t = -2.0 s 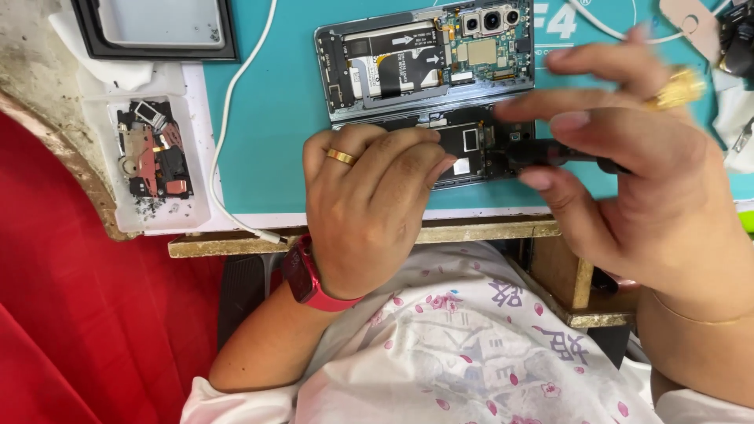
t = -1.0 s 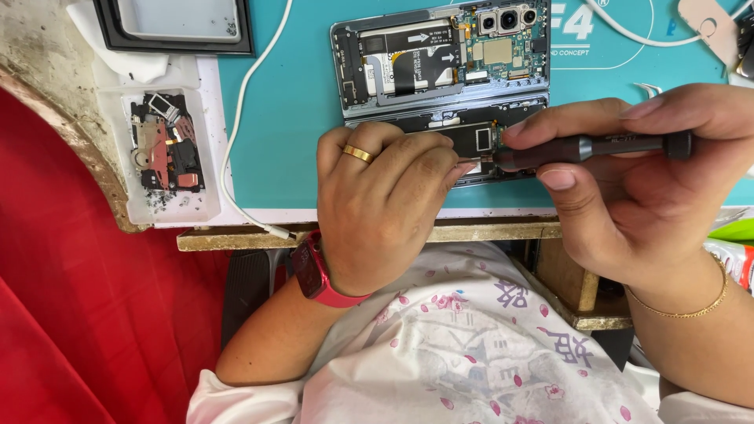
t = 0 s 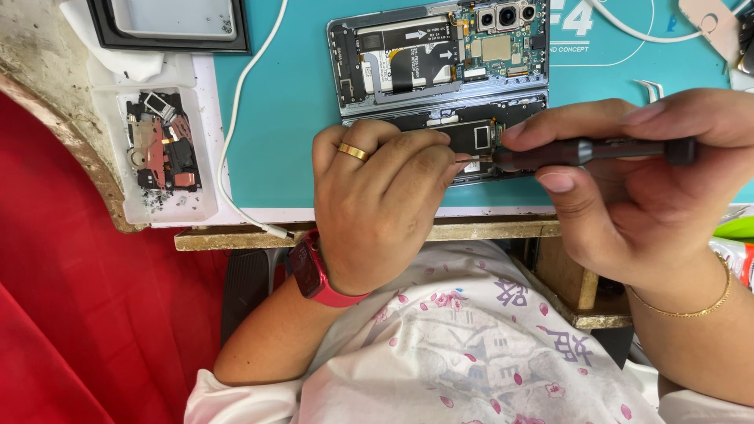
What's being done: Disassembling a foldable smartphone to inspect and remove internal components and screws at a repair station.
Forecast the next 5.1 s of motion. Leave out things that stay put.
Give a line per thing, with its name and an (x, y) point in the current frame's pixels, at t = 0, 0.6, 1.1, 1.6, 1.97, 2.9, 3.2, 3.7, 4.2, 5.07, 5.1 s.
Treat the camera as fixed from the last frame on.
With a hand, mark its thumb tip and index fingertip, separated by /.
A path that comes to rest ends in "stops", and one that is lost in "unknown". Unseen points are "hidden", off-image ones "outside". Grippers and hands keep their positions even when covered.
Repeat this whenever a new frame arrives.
dark gray precision screwdriver: (590, 151) (604, 148) (606, 144) (607, 143) (598, 144) (589, 161) (655, 139) (656, 156) (645, 152) stops
left hand: (462, 155)/(447, 160) (458, 163)/(431, 166) (444, 143)/(440, 153) (482, 164)/(454, 162) (467, 155)/(453, 173) (463, 162)/(446, 167) (477, 165)/(452, 145) (487, 175)/(478, 166) (482, 177)/(472, 164) stops
right hand: (550, 165)/(644, 141) (559, 167)/(622, 110) (585, 160)/(614, 110) (564, 160)/(605, 127) (544, 157)/(595, 128) (566, 176)/(644, 148) (632, 145)/(692, 99) (631, 164)/(702, 129) (641, 169)/(668, 127) (590, 182)/(654, 151) (574, 186)/(651, 147)

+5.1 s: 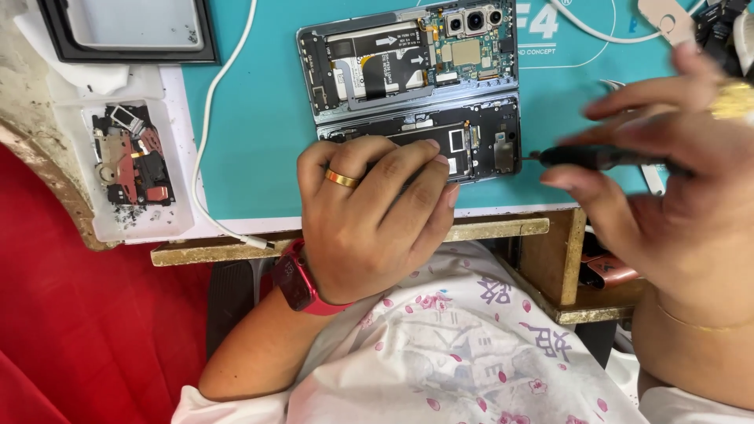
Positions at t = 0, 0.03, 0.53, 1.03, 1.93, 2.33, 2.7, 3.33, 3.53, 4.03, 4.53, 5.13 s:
dark gray precision screwdriver: (606, 157) (606, 155) (528, 63) outside (597, 79) (580, 140) (581, 138) (575, 135) (571, 138) (569, 139) (570, 140) (607, 175)
left hand: (451, 181)/(442, 172) (451, 181)/(442, 172) (379, 192)/(369, 180) (372, 196)/(361, 177) (414, 187)/(396, 163) (476, 181)/(457, 145) (462, 172)/(447, 169) (460, 169)/(442, 165) (461, 169)/(442, 166) (462, 170)/(445, 164) (461, 172)/(444, 161) (430, 158)/(419, 150)
right hand: (559, 183)/(616, 152) (545, 188)/(614, 148) (547, 84)/(498, 37) outside (628, 81)/(675, 49) (601, 145)/(644, 121) (609, 141)/(641, 119) (600, 143)/(635, 117) (593, 146)/(627, 118) (590, 147)/(624, 118) (592, 149)/(626, 121) (611, 186)/(662, 144)

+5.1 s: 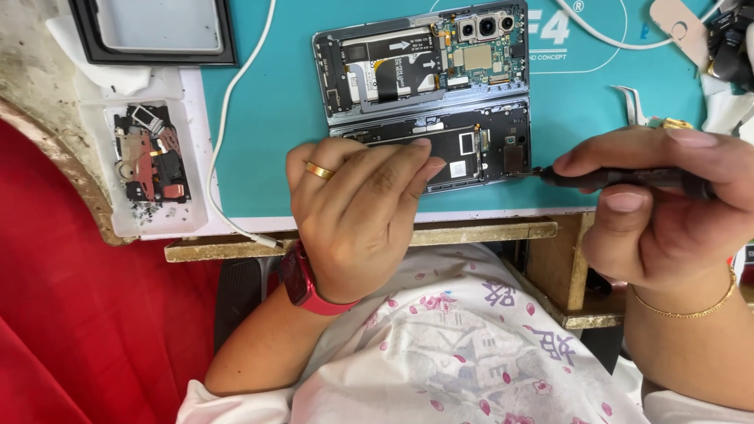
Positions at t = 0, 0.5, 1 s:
dark gray precision screwdriver: (619, 178) (608, 179) (601, 178)
left hand: (440, 158)/(429, 150) (438, 156)/(426, 148) (368, 152)/(360, 147)
right hand: (622, 189)/(674, 147) (609, 190)/(650, 147) (571, 207)/(577, 152)

